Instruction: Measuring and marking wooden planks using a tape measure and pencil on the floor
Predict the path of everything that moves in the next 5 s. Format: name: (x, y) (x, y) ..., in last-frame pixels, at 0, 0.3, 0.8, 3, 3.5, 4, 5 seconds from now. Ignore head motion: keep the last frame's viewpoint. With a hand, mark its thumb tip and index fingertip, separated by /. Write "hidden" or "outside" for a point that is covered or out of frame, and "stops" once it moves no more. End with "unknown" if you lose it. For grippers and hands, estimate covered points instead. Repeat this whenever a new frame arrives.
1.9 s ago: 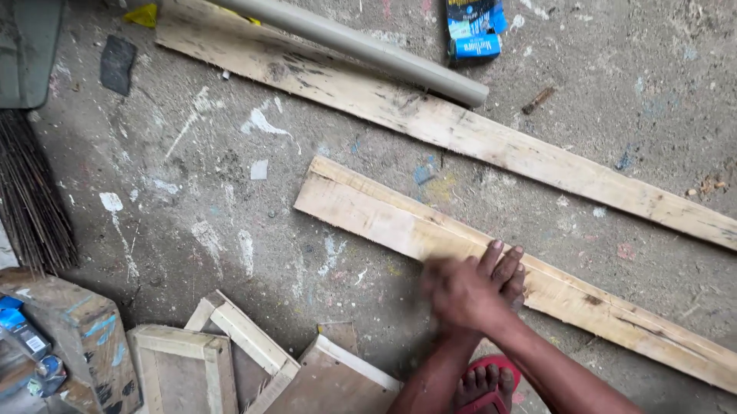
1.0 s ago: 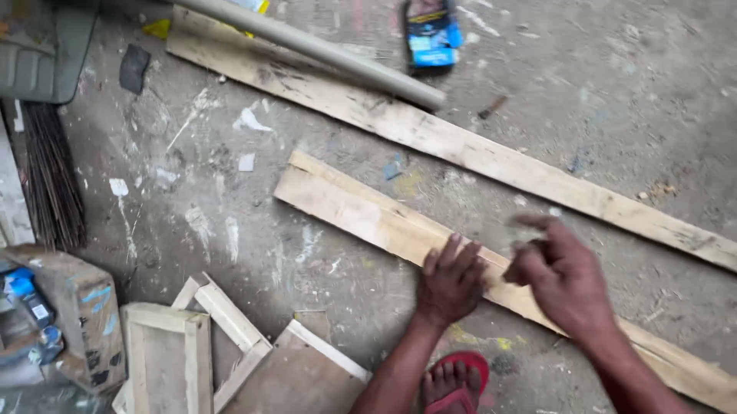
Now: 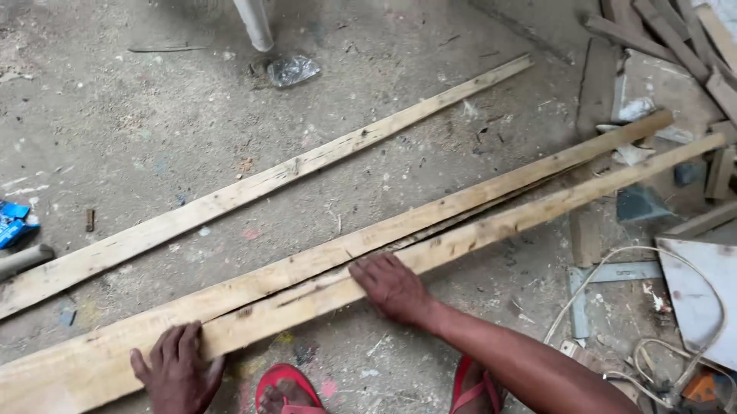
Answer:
tan wooden plank with knots and a split: (346, 287) (358, 315) (382, 295) stops
pale tapered plank with dark marks: (236, 195) (236, 195) (235, 206) hidden (391, 224) (386, 222) (338, 245)
stacked tan wooden planks: (317, 260) (317, 260) (317, 260) (317, 260) (323, 245) (292, 267) (277, 301)
left hand: (226, 359)/(194, 323) (233, 335)/(208, 317) (220, 230)/(204, 205) unknown
right hand: (368, 280)/(352, 263) (366, 315)/(356, 296) (407, 270)/(386, 255) (596, 183)/(611, 162) (528, 167)/(535, 157) (534, 165)/(537, 160) (455, 220)/(443, 207)

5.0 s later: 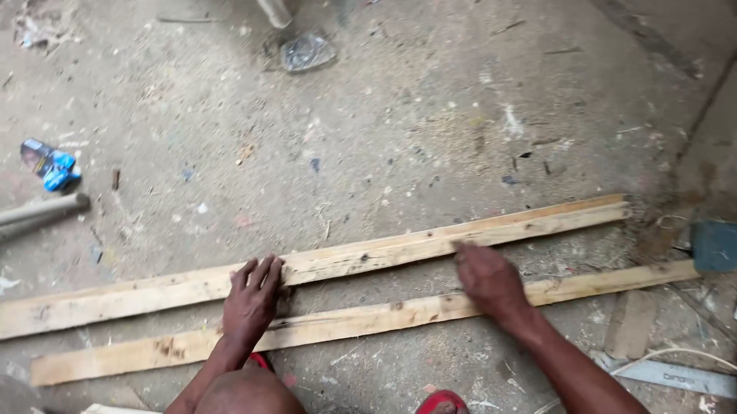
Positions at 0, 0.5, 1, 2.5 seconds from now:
right hand: (471, 261)/(462, 239) (406, 268)/(409, 264) (404, 260)/(404, 258) (404, 256)/(406, 255)

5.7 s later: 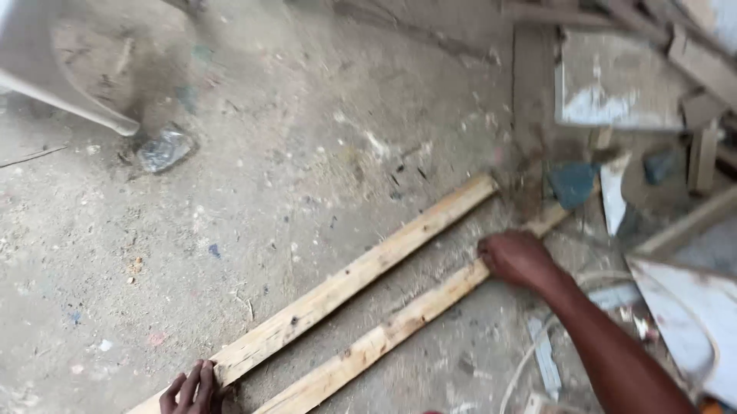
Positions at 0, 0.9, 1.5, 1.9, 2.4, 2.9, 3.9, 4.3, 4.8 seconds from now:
tan wooden plank with knots and a split: (363, 354) (314, 369) stops
pale tapered plank with dark marks: (248, 356) (201, 366) (195, 377) (188, 381) (179, 388) (173, 393) (154, 394) (188, 386) (188, 392)
stacked tan wooden planks: (244, 342) (244, 342) (244, 342) (244, 342) (244, 342) (244, 342) (213, 345) (233, 337) (223, 342)
small thin nail-like marker: hidden (229, 356) (228, 369) (198, 378) (190, 374) hidden hidden (211, 328) (204, 335)
left hand: (229, 380)/(215, 359) (219, 372)/(199, 374) (175, 412)/(140, 395) outside/(121, 407) outside/(122, 406) outside/(117, 403) outside/(117, 408) outside/(127, 399) outside/(141, 406)
right hand: (496, 255)/(494, 259) (237, 364)/(237, 361) (235, 374)/(233, 368) (207, 385)/(206, 382) (196, 381)/(194, 376) (209, 406)/(220, 401) (201, 365)/(195, 350) (224, 365)/(212, 349) (229, 367)/(224, 350)

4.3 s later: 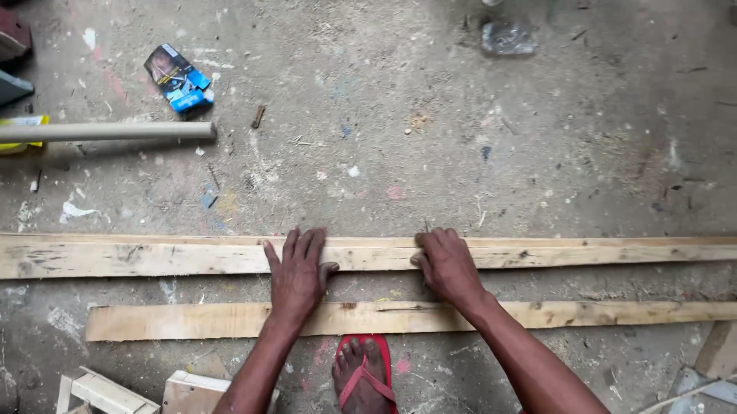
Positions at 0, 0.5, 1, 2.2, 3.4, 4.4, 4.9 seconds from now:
pale tapered plank with dark marks: (380, 259) (370, 263) (379, 270) (457, 257) (461, 253) (459, 250) (465, 249)
stacked tan wooden planks: (380, 241) (367, 240) (364, 246) (431, 231) (463, 250) (460, 251) (467, 249)
small thin nail-like marker: (427, 227) (408, 227) (409, 243) hidden (426, 246) (423, 251) (429, 247)
left hand: (334, 269)/(324, 235) (332, 274)/(331, 249) (329, 282)/(337, 250) (528, 263)/(526, 238) (352, 248)/(329, 237) stops
right hand: (418, 262)/(416, 243) (411, 266)/(413, 250) (420, 263)/(417, 260) (612, 266)/(612, 240) (430, 260)/(430, 255) (426, 264)/(427, 263) (434, 254)/(432, 254)

